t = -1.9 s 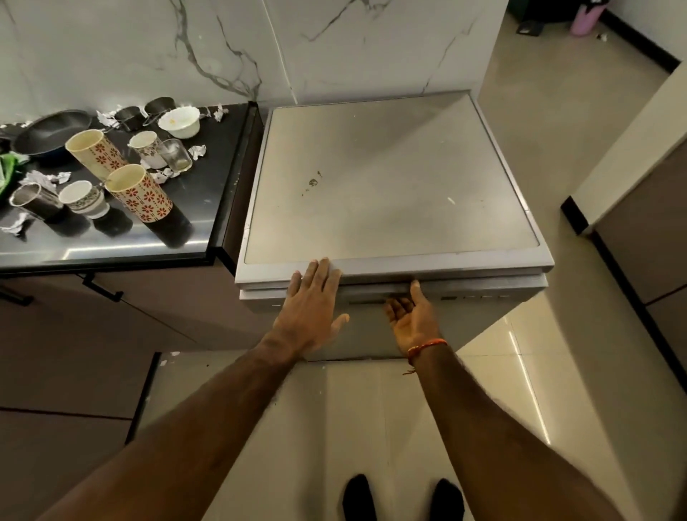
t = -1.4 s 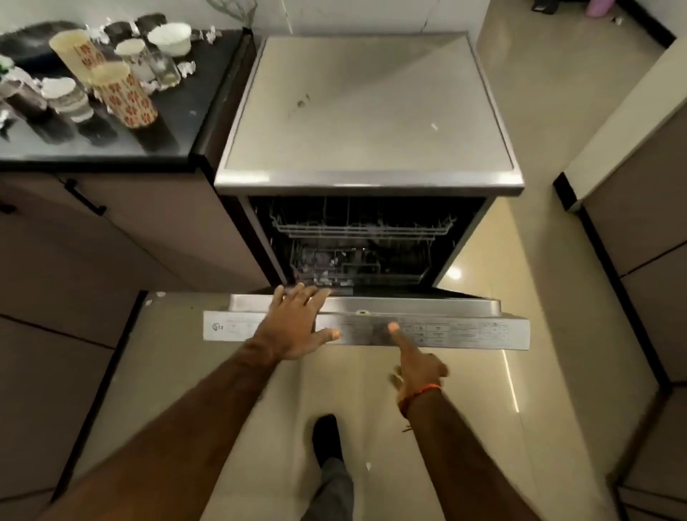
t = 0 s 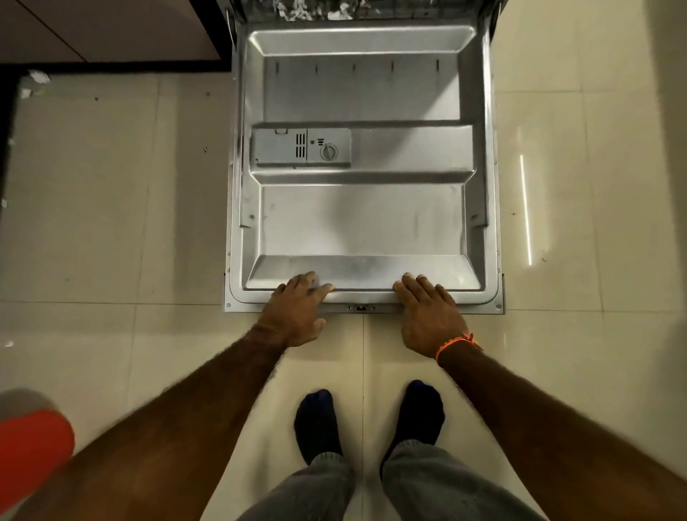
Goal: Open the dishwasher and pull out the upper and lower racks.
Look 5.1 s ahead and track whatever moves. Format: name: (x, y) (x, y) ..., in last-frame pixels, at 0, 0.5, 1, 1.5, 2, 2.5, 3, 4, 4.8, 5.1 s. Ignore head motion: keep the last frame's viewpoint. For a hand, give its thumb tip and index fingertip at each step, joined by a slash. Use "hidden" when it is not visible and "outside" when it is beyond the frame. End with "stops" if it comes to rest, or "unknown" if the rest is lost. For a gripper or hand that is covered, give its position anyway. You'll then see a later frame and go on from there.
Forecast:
stainless steel dishwasher door: (363, 172) (359, 203) stops
lower wire dishwasher rack: outside outside outside outside outside outside (365, 59) (358, 159) stops
left hand: (324, 322)/(328, 283) (320, 174)/(304, 113) outside outside outside (292, 5)/outside (297, 138)/(304, 138) outside outside outside
right hand: (407, 326)/(399, 282) (449, 162)/(450, 113) outside outside outside (441, 0)/(433, 4) (449, 141)/(442, 148) outside outside outside

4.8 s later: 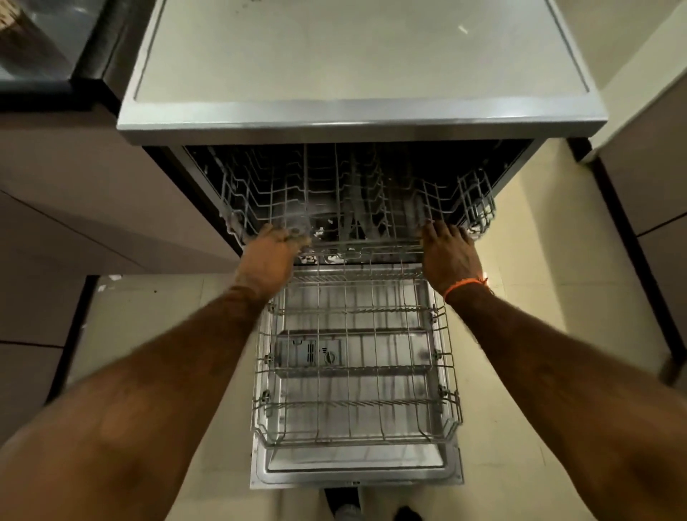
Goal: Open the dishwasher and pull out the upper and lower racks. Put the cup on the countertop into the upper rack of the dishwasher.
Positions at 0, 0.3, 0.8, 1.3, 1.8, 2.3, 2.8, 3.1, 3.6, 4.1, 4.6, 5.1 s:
upper wire dishwasher rack: (356, 193) (358, 226) (357, 269) (358, 317) (355, 294) stops
cream mug with red flowers: (6, 13) (6, 13) (6, 13) (6, 13) (6, 13) (6, 13) (6, 13) (6, 13) (6, 13) outside outside (149, 337)
left hand: (288, 251)/(305, 231) (292, 310)/(302, 294) (291, 393)/(299, 381) (282, 490)/(293, 459) outside/(156, 467) outside outside outside outside outside outside (119, 253)/(199, 250)
right hand: (429, 248)/(427, 223) (440, 306)/(432, 291) (448, 396)/(439, 373) (451, 490)/(443, 458) (370, 500)/(375, 440) outside outside outside outside outside outside/(51, 10) (120, 363)/(209, 394)

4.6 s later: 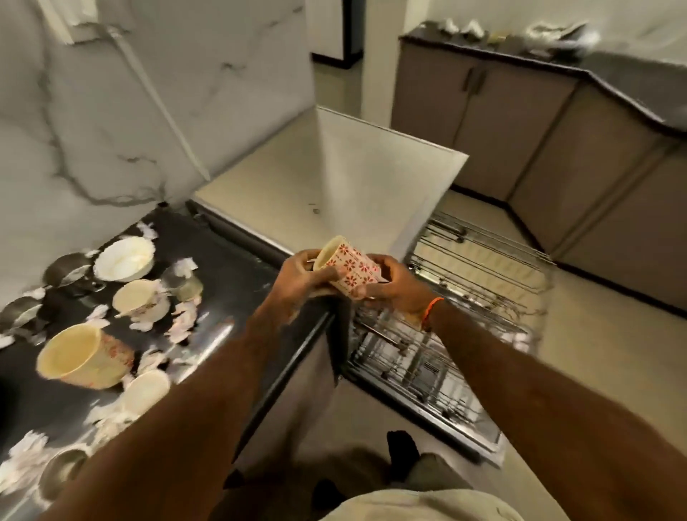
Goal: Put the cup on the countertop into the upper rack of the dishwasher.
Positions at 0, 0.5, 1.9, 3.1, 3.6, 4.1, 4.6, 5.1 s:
cream mug with red flowers: (349, 267) (508, 316) (496, 370) stops
cream mug with red flowers: (86, 358) (86, 358) (86, 358) (87, 342) (264, 269) (454, 286) (449, 338) (448, 329)
left hand: (343, 276)/(333, 260) (488, 295)/(475, 287) (412, 268)/(399, 259) (108, 338)/(49, 321) (258, 268)/(246, 262) (437, 283)/(429, 276) (435, 317)/(435, 322) (436, 317)/(439, 323)
right hand: (359, 293)/(365, 263) (516, 331)/(533, 313) (433, 276)/(428, 258) (130, 344)/(113, 318) (280, 296)/(277, 256) (463, 298)/(471, 271) (440, 343)/(453, 320) (441, 339)/(454, 312)

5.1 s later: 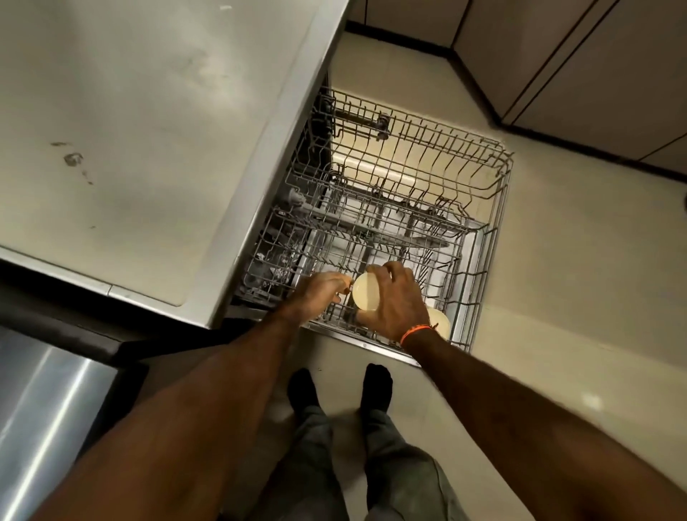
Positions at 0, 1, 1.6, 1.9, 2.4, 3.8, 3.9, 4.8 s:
cream mug with red flowers: (367, 291) (370, 309) stops
small white ribbed cup: outside outside outside outside outside (421, 273) (418, 274) (410, 272)
left hand: (347, 282)/(354, 288) (332, 299)/(310, 264) outside outside outside (404, 286)/(401, 258) (399, 284)/(402, 257) (396, 278)/(402, 253)
right hand: (355, 314)/(372, 268) (351, 275)/(355, 240) outside outside outside (421, 287)/(432, 264) (415, 286)/(427, 264) (406, 280)/(421, 260)

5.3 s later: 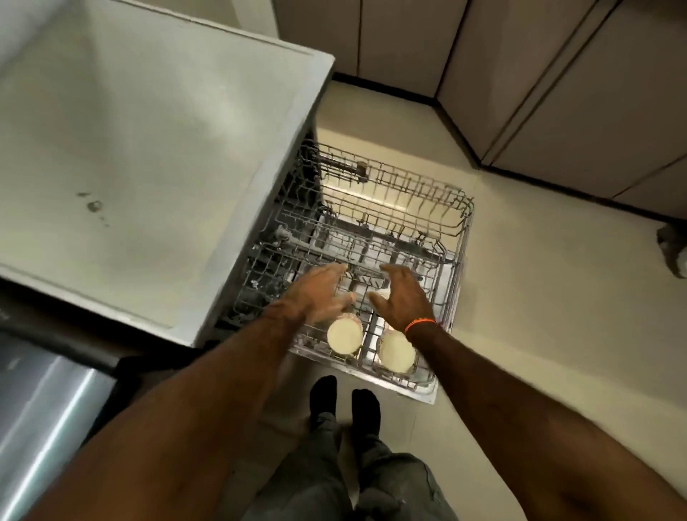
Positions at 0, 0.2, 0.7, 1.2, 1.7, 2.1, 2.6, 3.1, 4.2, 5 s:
small patterned teacup: outside outside outside outside outside outside (295, 290) (303, 315) (304, 325) (304, 325)
left hand: (355, 296)/(346, 262) (312, 279)/(290, 241) outside outside outside outside (251, 298)/(249, 286) (287, 312)/(293, 313) (293, 325)/(275, 294) outside
right hand: (370, 293)/(383, 267) (328, 277)/(336, 245) outside outside outside outside (294, 317)/(304, 269) (298, 330)/(306, 298) (316, 315)/(314, 285) outside

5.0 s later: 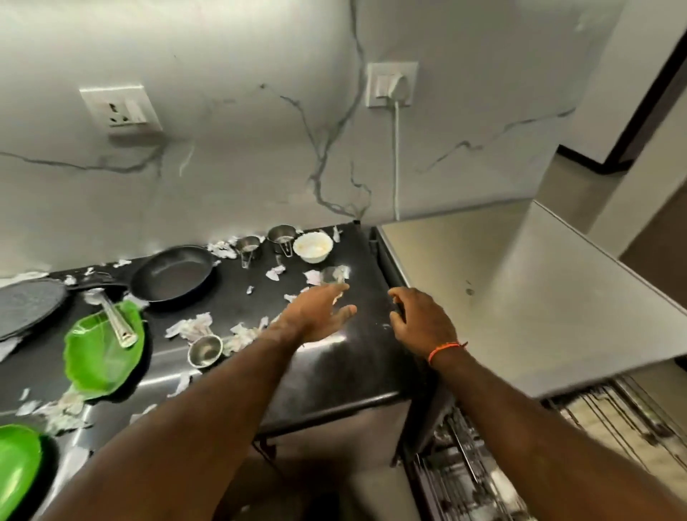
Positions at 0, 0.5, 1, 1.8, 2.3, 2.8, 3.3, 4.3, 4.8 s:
small clear glass: (334, 278) (334, 278) (352, 287) (622, 426) (573, 488) (558, 495) (562, 503) outside hidden
left hand: (354, 308)/(346, 286) (329, 289)/(325, 261) (361, 292)/(351, 270) (612, 409)/(599, 398) (551, 478)/(568, 475) (530, 472)/(546, 473) (548, 486)/(562, 490) (601, 445)/(580, 413) (369, 357)/(354, 328)
right hand: (392, 317)/(391, 293) (349, 289)/(354, 260) (368, 302)/(377, 270) (623, 447)/(647, 433) (566, 491)/(594, 480) (549, 500)/(573, 487) (563, 507)/(581, 499) (606, 440)/(609, 420) (386, 352)/(385, 328)

